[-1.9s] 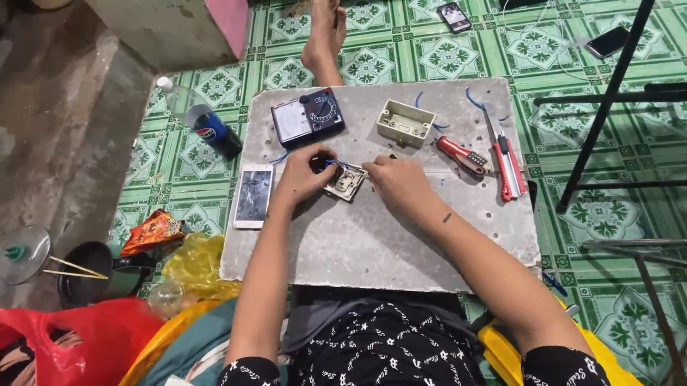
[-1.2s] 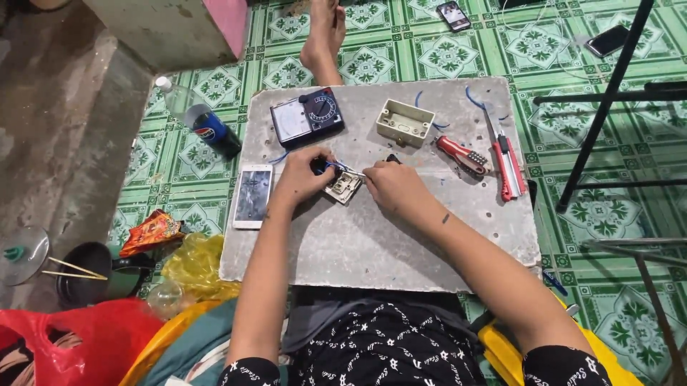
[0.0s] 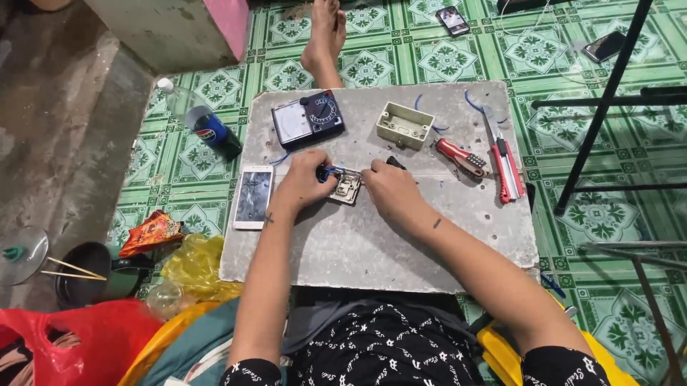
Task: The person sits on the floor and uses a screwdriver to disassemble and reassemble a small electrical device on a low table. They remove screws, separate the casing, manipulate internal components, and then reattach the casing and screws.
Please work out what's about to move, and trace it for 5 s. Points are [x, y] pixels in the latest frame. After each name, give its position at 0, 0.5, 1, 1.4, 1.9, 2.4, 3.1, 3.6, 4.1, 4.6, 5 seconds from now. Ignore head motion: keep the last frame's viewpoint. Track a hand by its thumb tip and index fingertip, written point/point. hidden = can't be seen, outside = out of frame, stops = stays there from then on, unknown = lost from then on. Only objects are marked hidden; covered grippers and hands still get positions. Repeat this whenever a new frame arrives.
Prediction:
white socket plate with black module and blue wires: [338, 183] [337, 183] [340, 180] [341, 179] [353, 181] [352, 178] stops
thin metal screwdriver shaft: [356, 174] [356, 174] [363, 170] [362, 168] [363, 152] [374, 163] hidden hidden hidden hidden hidden
left hand: [333, 179]/[327, 172] [333, 179]/[329, 170] [332, 169]/[330, 169] [338, 178]/[332, 164] [351, 194]/[350, 166] [347, 191]/[345, 163] stops
right hand: [367, 181]/[371, 180] [367, 180]/[370, 175] [378, 180]/[378, 176] [373, 179]/[374, 175] [360, 164]/[363, 153] [385, 169]/[383, 156] [382, 183]/[384, 181] [382, 183]/[384, 183] [384, 183]/[384, 183] [377, 188]/[377, 178] [376, 183]/[377, 181]

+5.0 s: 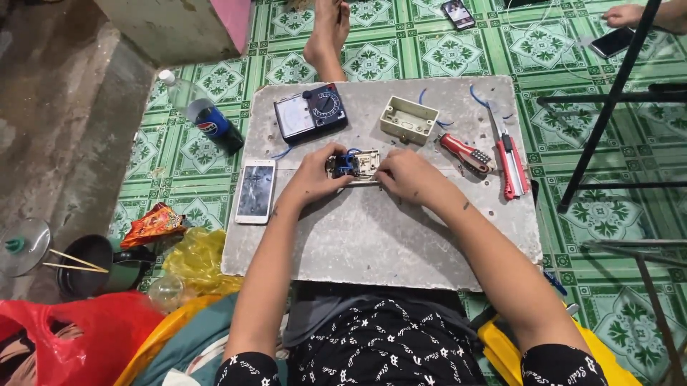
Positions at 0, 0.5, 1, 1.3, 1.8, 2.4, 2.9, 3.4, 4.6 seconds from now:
thin metal screwdriver shaft: hidden hidden hidden [413, 172] [414, 165] [404, 172] [396, 177] hidden [370, 166]
right hand: [380, 177]/[381, 175] [381, 177]/[380, 175] [379, 178]/[382, 173] [376, 179]/[380, 175] [374, 174]/[380, 172] [375, 178]/[379, 165] [368, 180]/[370, 170] [386, 165]/[391, 162] [377, 175]/[379, 172]

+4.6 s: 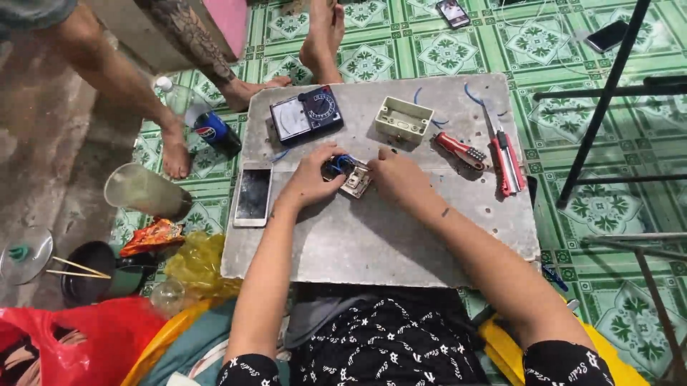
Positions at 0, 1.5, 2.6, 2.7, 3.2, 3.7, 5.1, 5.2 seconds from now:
thin metal screwdriver shaft: [366, 166] [400, 164] [401, 166] [402, 163] [399, 172] stops
left hand: [342, 180]/[344, 157] [348, 190]/[345, 160] stops

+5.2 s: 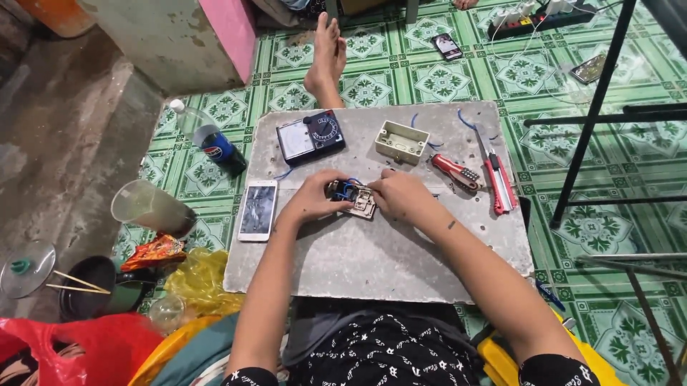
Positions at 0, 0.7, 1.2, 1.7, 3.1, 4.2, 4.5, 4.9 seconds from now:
thin metal screwdriver shaft: [399, 191] [396, 190] [396, 193] [390, 191] [361, 176] [360, 178] [358, 178] [354, 185]
left hand: [351, 210]/[349, 180] [350, 211]/[348, 181] [352, 214]/[349, 181] [351, 218]/[352, 185] [360, 213]/[358, 182] [345, 200]/[348, 177] [345, 190]/[340, 184] [330, 185]/[326, 165]
right hand: [374, 195]/[375, 192] [374, 195]/[373, 189] [370, 196]/[370, 183] [370, 196]/[367, 188] [359, 180]/[357, 174] [357, 194]/[359, 189] [358, 192]/[359, 186] [347, 195]/[356, 191]

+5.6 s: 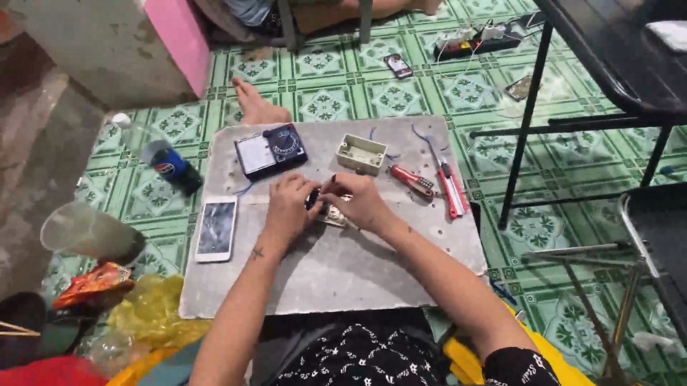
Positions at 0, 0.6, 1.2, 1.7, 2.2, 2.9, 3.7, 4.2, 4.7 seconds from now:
left hand: [321, 201]/[320, 187] [304, 190]/[308, 172] [323, 206]/[322, 195] [323, 210]/[329, 192] [328, 211]/[324, 190] [321, 214]/[298, 152] [324, 219]/[309, 158] [324, 221]/[314, 160] [324, 221]/[316, 161]
right hand: [322, 197]/[325, 192] [322, 197]/[325, 192] [319, 197]/[322, 195] [326, 197]/[315, 179] [320, 200]/[324, 193] [329, 193]/[324, 186] [327, 199]/[318, 188] [324, 201]/[314, 193] [322, 197]/[321, 192]

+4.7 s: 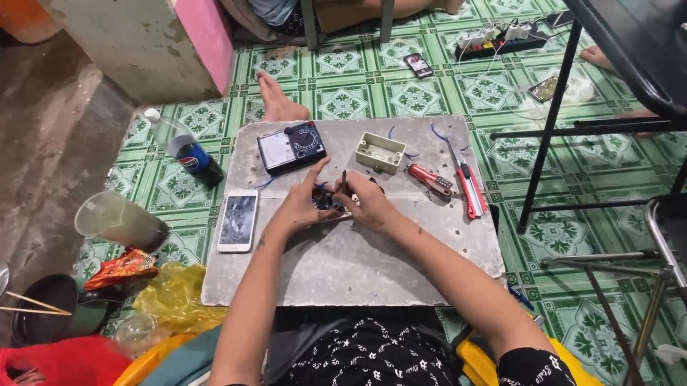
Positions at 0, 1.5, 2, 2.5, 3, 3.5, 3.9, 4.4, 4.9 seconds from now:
white socket plate with black module and blue wires: [334, 203] [337, 205] [339, 206] [338, 205] [331, 205] [332, 208] [327, 206] [323, 205] [319, 203]
thin metal screwdriver shaft: [343, 184] [355, 180] [359, 177] [352, 188] [366, 177] [346, 189] [337, 193] [330, 194] [324, 194]
left hand: [337, 218]/[331, 158] [335, 216]/[329, 158] [337, 213]/[329, 157] [337, 214]/[330, 159] [324, 214]/[334, 169] [329, 211]/[335, 170] [324, 211]/[332, 173] [321, 204]/[329, 175] [319, 201]/[324, 169]
right hand: [336, 195]/[335, 190] [353, 193]/[341, 182] [361, 187]/[349, 183] [360, 194]/[351, 180] [375, 184]/[371, 181] [346, 217]/[339, 203] [332, 211]/[336, 205] [338, 217]/[338, 207] [336, 215]/[333, 207]

